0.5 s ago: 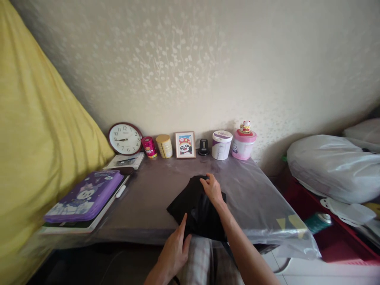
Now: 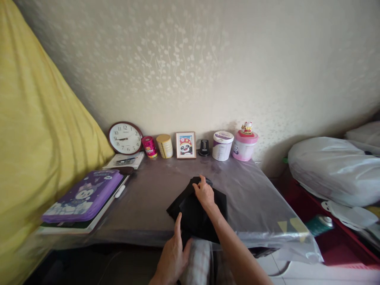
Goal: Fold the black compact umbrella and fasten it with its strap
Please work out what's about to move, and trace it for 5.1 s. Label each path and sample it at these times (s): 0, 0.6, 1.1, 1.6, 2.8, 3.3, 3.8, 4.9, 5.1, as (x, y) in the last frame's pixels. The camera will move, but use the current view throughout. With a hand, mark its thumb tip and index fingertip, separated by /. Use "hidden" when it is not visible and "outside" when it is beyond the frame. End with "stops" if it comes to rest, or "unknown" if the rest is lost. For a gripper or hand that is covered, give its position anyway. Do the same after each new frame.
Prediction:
left hand: (188, 237)/(180, 215) (188, 238)/(189, 217) (188, 239)/(189, 218) (189, 240)/(190, 219) (188, 238)/(189, 219) (188, 232)/(186, 218) stops
right hand: (195, 184)/(200, 176) (197, 203)/(191, 201) (204, 180)/(201, 176) (187, 196)/(186, 201) (226, 199)/(223, 200) (226, 201)/(225, 195) (210, 215)/(206, 210) (227, 198)/(226, 199) (223, 196)/(222, 201)

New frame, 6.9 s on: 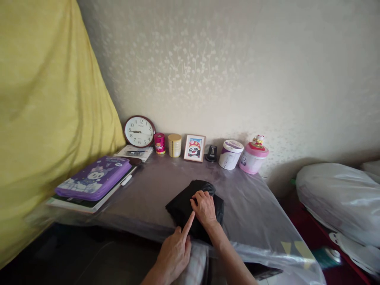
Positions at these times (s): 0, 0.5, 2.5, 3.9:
left hand: (188, 236)/(191, 214) (188, 235)/(189, 215) (183, 233)/(178, 222) (185, 240)/(181, 221)
right hand: (193, 199)/(193, 199) (201, 204)/(196, 199) (213, 216)/(210, 214) (196, 196)/(199, 189)

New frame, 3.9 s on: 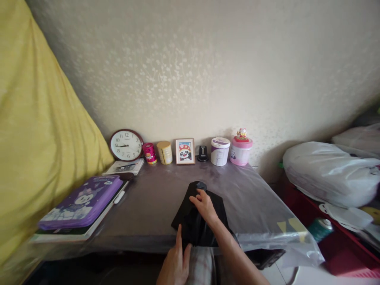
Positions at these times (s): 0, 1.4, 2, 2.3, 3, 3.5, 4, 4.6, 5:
right hand: (192, 197)/(194, 190) (199, 184)/(195, 181) (218, 187)/(215, 185) (224, 198)/(221, 200) (207, 217)/(202, 215) (227, 207)/(224, 205) (218, 201)/(219, 204) (206, 191)/(205, 191) (196, 193)/(197, 189)

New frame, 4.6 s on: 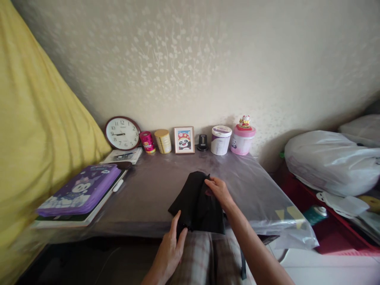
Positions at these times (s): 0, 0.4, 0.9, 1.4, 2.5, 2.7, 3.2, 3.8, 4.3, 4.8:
right hand: (205, 180)/(205, 180) (196, 182)/(196, 179) (182, 208)/(177, 205) (197, 185)/(192, 181) (224, 190)/(220, 187) (222, 188)/(218, 186) (214, 189)/(218, 197) (198, 180)/(197, 179) (195, 182)/(195, 177) (186, 214)/(188, 192)

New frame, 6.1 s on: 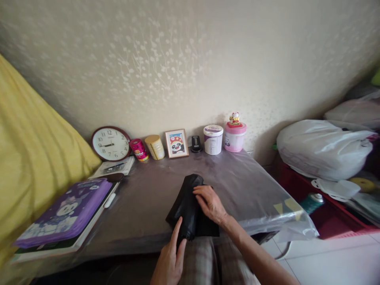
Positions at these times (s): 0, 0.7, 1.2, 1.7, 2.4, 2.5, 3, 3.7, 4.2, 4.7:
left hand: (184, 239)/(180, 219) (184, 238)/(176, 221) (184, 238)/(176, 221) (178, 237)/(172, 221) (182, 237)/(173, 221) (182, 237)/(169, 221) (183, 237)/(178, 220) (182, 237)/(175, 221) stops
right hand: (199, 195)/(193, 190) (217, 191)/(212, 189) (205, 187)/(205, 193) (209, 186)/(209, 192) (190, 185)/(193, 176) (188, 190)/(189, 178) (188, 210)/(181, 207) (205, 188)/(196, 186) (212, 196)/(205, 194) (211, 194)/(208, 190)

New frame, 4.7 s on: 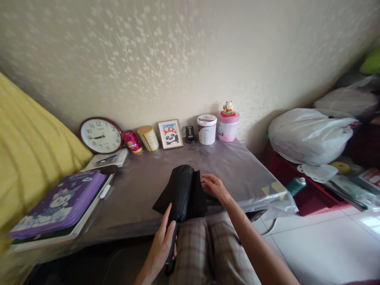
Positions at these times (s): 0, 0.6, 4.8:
black compact umbrella: (180, 196) (181, 196) (199, 195)
right hand: (204, 180)/(201, 177) (199, 179)/(195, 176) (200, 171)/(203, 166)

